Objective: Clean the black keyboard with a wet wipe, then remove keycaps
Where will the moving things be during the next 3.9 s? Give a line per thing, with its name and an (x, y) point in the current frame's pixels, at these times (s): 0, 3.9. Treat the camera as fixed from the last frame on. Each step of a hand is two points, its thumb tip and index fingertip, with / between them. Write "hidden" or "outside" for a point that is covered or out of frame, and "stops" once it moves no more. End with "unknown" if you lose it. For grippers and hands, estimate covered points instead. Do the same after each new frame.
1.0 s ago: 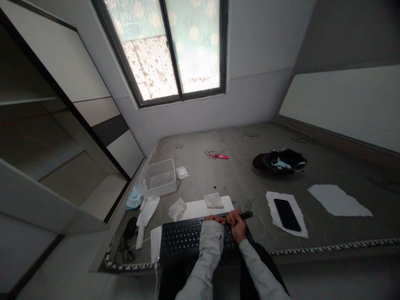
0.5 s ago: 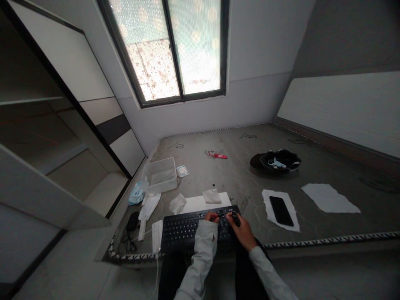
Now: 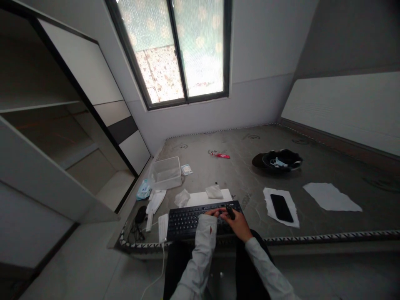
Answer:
black keycap puller tool: (230, 212) (240, 198)
right hand: (221, 214)/(220, 209) (232, 195)/(233, 204)

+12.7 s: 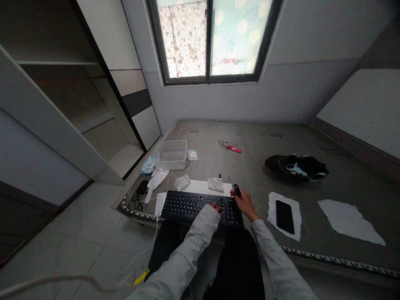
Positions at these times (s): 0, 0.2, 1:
black keycap puller tool: (238, 191) (243, 197) (238, 202)
right hand: (232, 191)/(233, 194) (234, 194)/(233, 199) (230, 199)/(231, 207)

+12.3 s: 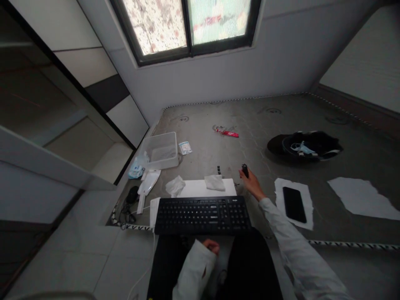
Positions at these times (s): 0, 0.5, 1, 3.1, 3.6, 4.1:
black keycap puller tool: (245, 171) (242, 189) (233, 189) (219, 201) (219, 199) (224, 193)
left hand: (215, 246)/(218, 247) (221, 208)/(217, 197) (217, 203)/(219, 199) unknown
right hand: (240, 170)/(240, 174) (236, 187)/(235, 192) (227, 186)/(229, 195) (218, 203)/(215, 199) (213, 200)/(211, 196) (220, 194)/(221, 195)

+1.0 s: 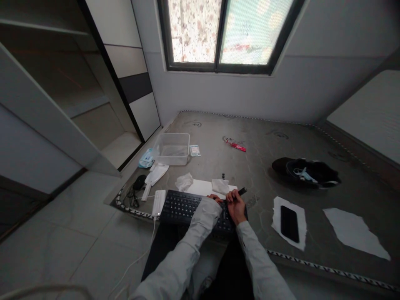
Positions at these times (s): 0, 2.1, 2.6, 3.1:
black keycap puller tool: (240, 193) (225, 201) (225, 199) (230, 195)
right hand: (236, 189)/(235, 198) (224, 202)/(221, 199) (220, 199)/(218, 196) (226, 195)/(226, 197)

